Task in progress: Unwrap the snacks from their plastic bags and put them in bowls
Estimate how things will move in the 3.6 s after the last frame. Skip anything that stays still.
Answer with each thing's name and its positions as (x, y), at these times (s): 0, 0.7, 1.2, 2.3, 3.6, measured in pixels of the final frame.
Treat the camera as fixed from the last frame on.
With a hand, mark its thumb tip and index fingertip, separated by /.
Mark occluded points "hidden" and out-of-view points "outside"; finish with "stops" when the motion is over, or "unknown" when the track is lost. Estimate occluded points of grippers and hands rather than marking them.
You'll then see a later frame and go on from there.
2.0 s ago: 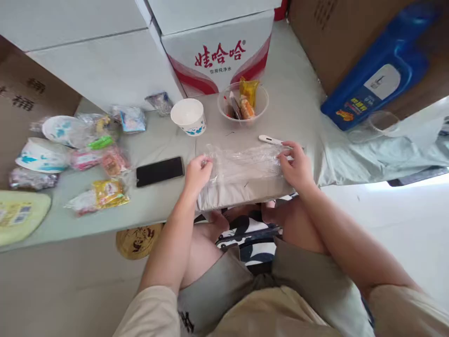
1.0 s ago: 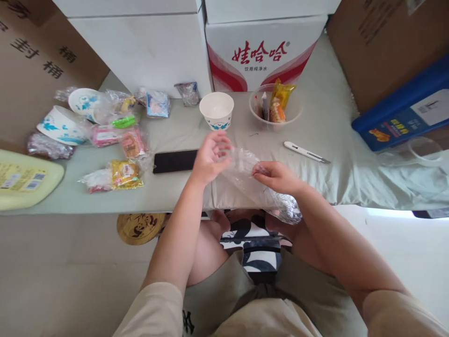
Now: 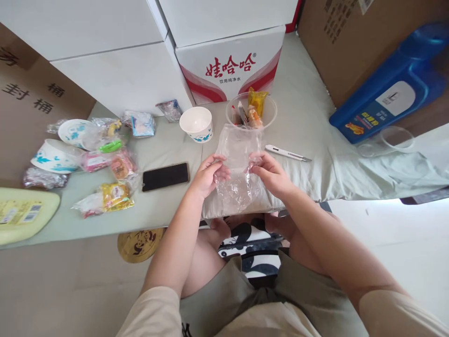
clear plastic bag: (239, 168) (235, 173) (237, 164) (240, 168) (204, 151)
left hand: (223, 163)/(224, 161) (225, 165)/(218, 148) (233, 162)/(229, 159) (226, 170)/(222, 162) (207, 153)/(198, 150)
right hand: (251, 167)/(248, 160) (247, 168)/(253, 150) (247, 162)/(251, 168) (254, 159)/(262, 157) (240, 162)/(240, 164)

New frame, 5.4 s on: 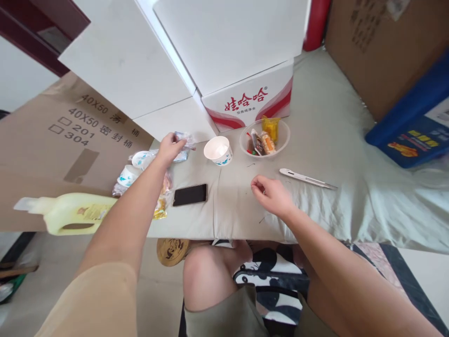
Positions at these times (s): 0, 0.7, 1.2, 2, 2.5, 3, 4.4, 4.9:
clear plastic bag: (184, 140) (254, 181) (258, 185) (252, 178) (252, 178) (249, 183) (258, 184) (253, 185)
dark red snack packet: (184, 141) (252, 182) (257, 186) (251, 179) (252, 178) (257, 185) (259, 186) (251, 187)
white utility knife: (307, 179) (294, 170) (286, 172) (300, 166) (299, 171) (303, 176) stops
left hand: (186, 139)/(179, 138) (256, 191)/(246, 171) (264, 195)/(254, 174) (254, 190)/(248, 170) (253, 183)/(250, 177) (236, 177)/(234, 177) (238, 185)/(238, 185) (240, 193)/(242, 195)
right hand: (253, 189)/(251, 191) (301, 178)/(294, 168) (279, 169)/(288, 166) (304, 177)/(298, 159) (289, 179)/(282, 165) (259, 193)/(260, 175) (283, 179)/(279, 166) (272, 196)/(252, 182)

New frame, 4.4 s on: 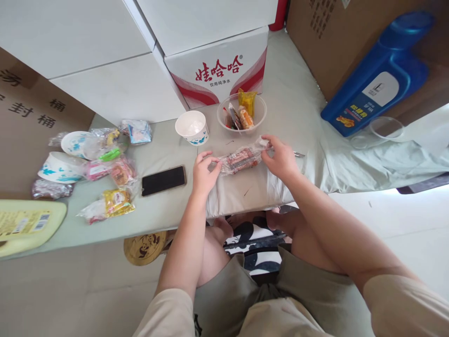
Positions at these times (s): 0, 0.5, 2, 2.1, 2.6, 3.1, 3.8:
clear plastic bag: (241, 159) (237, 159) (238, 169) (238, 171) (232, 180) (235, 189) (231, 182)
dark red snack packet: (241, 161) (235, 162) (240, 170) (240, 171) (236, 179) (235, 176) (238, 180)
left hand: (220, 162)/(220, 163) (225, 168)/(227, 170) (211, 171)/(212, 174) (210, 174)/(211, 178) (204, 180)/(208, 183) (226, 189)/(228, 173) (222, 168)/(223, 170)
right hand: (264, 152)/(259, 140) (255, 168)/(235, 157) (270, 156)/(262, 159) (270, 160)/(262, 164) (257, 175)/(257, 182) (247, 182)/(245, 184) (248, 184)/(240, 174)

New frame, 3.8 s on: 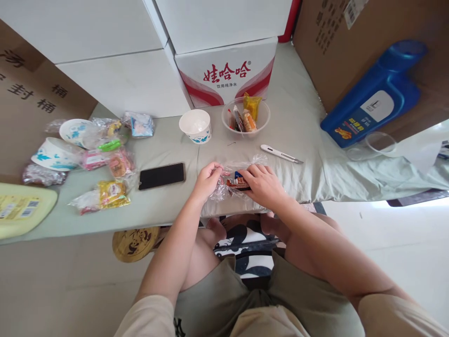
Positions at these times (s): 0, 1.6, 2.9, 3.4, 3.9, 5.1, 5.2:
clear plastic bag: (230, 183) (246, 186) (248, 184) (241, 185) (242, 184) (243, 176) (243, 176)
dark red snack packet: (238, 182) (257, 95) (252, 106) (253, 114) (251, 119) (257, 120) (257, 120)
left hand: (222, 168)/(223, 170) (218, 167)/(223, 170) (223, 167)/(226, 170) (221, 166)/(226, 170) (222, 167)/(226, 170) (227, 189)/(226, 192) (221, 188)/(220, 190)
right hand: (247, 186)/(240, 175) (253, 98)/(259, 94) (250, 109)/(253, 104) (253, 117)/(252, 111) (254, 127)/(249, 121) (260, 200)/(254, 199) (265, 197)/(260, 197)

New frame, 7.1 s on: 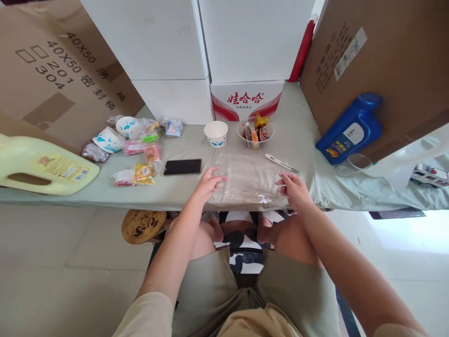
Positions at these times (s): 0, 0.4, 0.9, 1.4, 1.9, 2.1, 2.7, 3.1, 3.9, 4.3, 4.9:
clear plastic bag: (249, 180) (240, 179) (246, 178) (251, 186) (254, 184) (256, 185) (259, 186) (256, 189) (246, 183) (252, 183) (251, 188)
left hand: (223, 179)/(220, 169) (216, 176)/(210, 163) (222, 192)/(226, 192) (227, 179)/(225, 181) (226, 180)/(224, 180) (227, 181)/(225, 178) (228, 182)/(228, 182) (229, 183)/(232, 173) (219, 164)/(226, 165) (243, 178)/(243, 173) (233, 176)/(234, 178)
right hand: (278, 172)/(279, 175) (265, 200)/(261, 184) (272, 194)/(270, 196) (283, 179)/(283, 184) (284, 181)/(290, 177) (288, 181)/(291, 180) (295, 179)/(295, 176) (285, 188)/(283, 174) (250, 185)/(254, 186) (257, 181)/(254, 174) (263, 173)/(260, 167)

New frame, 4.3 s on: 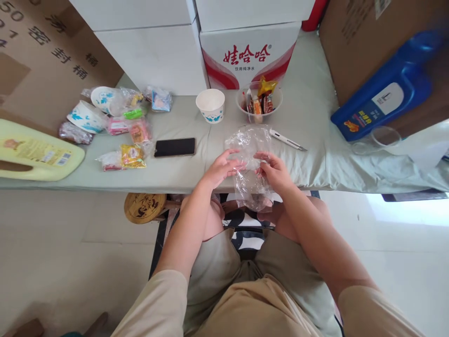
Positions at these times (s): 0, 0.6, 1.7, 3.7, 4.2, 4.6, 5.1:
blue snack packet in clear bag: (161, 99) (161, 99) (161, 99) (161, 99) (161, 99) (161, 102) (231, 117)
left hand: (242, 161)/(241, 155) (229, 159)/(231, 161) (230, 159)/(228, 161) (214, 139)/(215, 143) (214, 138)/(214, 142) unknown
right hand: (257, 164)/(255, 157) (265, 156)/(262, 147) (265, 159)/(263, 161) (194, 110)/(197, 108) (166, 110)/(163, 90) (164, 111)/(165, 107) (233, 117)/(228, 115)

